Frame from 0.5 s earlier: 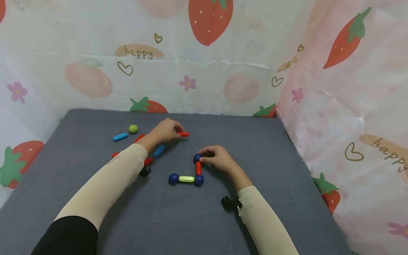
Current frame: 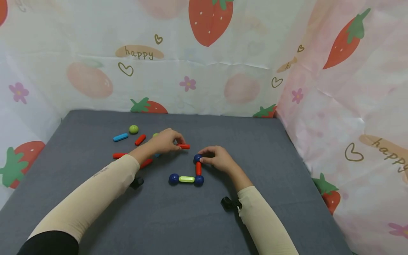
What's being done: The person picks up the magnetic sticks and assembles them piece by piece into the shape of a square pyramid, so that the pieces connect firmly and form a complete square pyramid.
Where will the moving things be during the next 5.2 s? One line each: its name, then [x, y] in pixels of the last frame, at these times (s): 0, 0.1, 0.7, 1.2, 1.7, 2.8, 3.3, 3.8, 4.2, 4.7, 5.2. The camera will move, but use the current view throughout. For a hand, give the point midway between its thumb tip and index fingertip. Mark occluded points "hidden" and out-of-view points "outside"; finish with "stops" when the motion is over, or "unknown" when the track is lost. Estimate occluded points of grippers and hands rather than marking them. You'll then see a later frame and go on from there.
red magnetic stick: [183, 147] [184, 150] [187, 158] stops
left hand: [183, 146] [183, 149] [186, 157] [186, 159] [186, 158] [165, 135] [157, 134] [158, 136] [159, 137] [160, 135] [163, 142]

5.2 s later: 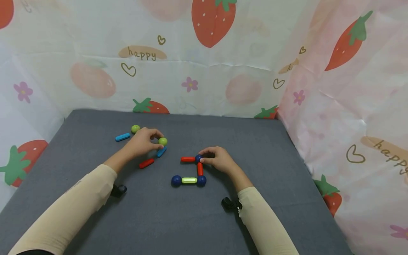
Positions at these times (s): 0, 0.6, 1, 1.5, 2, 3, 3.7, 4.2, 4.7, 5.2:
green magnetic ball: [163, 142] [168, 153] [172, 159] [176, 160] stops
red magnetic stick: [147, 164] [147, 164] [147, 164] [147, 164] [147, 164] [147, 164] [147, 163] [148, 162] [149, 159] [156, 154]
left hand: [164, 142] [170, 153] [174, 158] [177, 159] [177, 159] [157, 153] [151, 160] [151, 162] [152, 160] [158, 156]

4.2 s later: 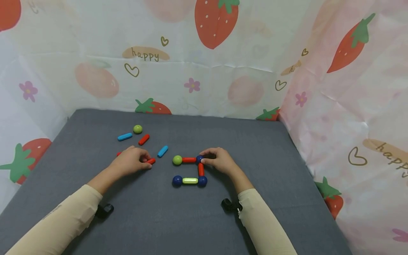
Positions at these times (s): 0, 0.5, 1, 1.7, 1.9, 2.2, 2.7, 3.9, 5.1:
red magnetic stick: [149, 162] [151, 159] [157, 154] [170, 163] [172, 164] [175, 166] [178, 170] stops
left hand: [153, 162] [153, 159] [160, 156] [171, 160] [173, 162] [176, 164] [178, 168] [178, 168] [166, 148]

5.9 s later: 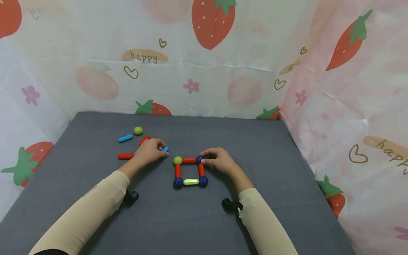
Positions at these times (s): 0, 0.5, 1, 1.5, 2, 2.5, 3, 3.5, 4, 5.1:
red magnetic stick: [189, 161] [189, 161] [189, 161] [189, 161] [189, 161] [189, 161] [188, 162] [185, 164] [182, 165] [180, 166]
green magnetic ball: [177, 161] [177, 161] [177, 161] [177, 161] [177, 161] [177, 161] [177, 163] [173, 167] [171, 169] [170, 171]
red magnetic stick: [178, 171] [178, 171] [178, 171] [178, 171] hidden hidden hidden [176, 177] [176, 179] [177, 180]
light blue magnetic stick: [164, 150] [165, 150] [168, 148] [175, 159] [178, 173] [179, 176] [180, 178] [181, 182] [182, 183] [185, 182]
left hand: [167, 149] [167, 149] [169, 149] [175, 159] [179, 170] [180, 173] [179, 173] [172, 163] [173, 166] [172, 169]
right hand: [199, 156] [199, 156] [199, 156] [198, 156] [199, 156] [198, 156] [197, 156] [193, 156] [192, 155] [202, 171]

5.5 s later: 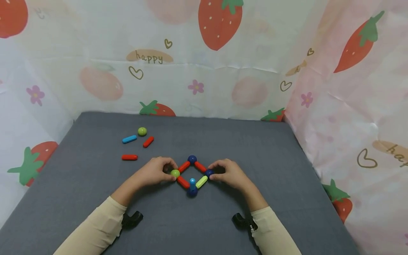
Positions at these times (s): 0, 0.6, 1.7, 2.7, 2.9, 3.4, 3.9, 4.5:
red magnetic stick: [183, 183] [189, 182] stops
light blue magnetic stick: [193, 183] [201, 179] [203, 177] stops
left hand: [176, 171] [177, 174] [177, 170] [140, 153] [137, 153] [136, 154] [138, 156] [140, 154]
right hand: [206, 170] [205, 161] stops

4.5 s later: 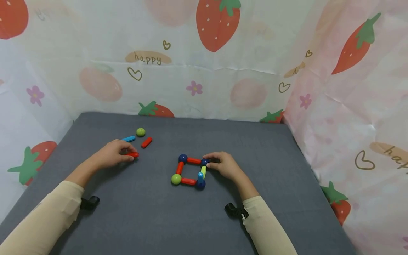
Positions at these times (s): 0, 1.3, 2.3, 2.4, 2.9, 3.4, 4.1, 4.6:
red magnetic stick: [133, 154] [164, 163] [174, 172] stops
left hand: [139, 155] [165, 162] [176, 170] [176, 170] [177, 170] [177, 158] stops

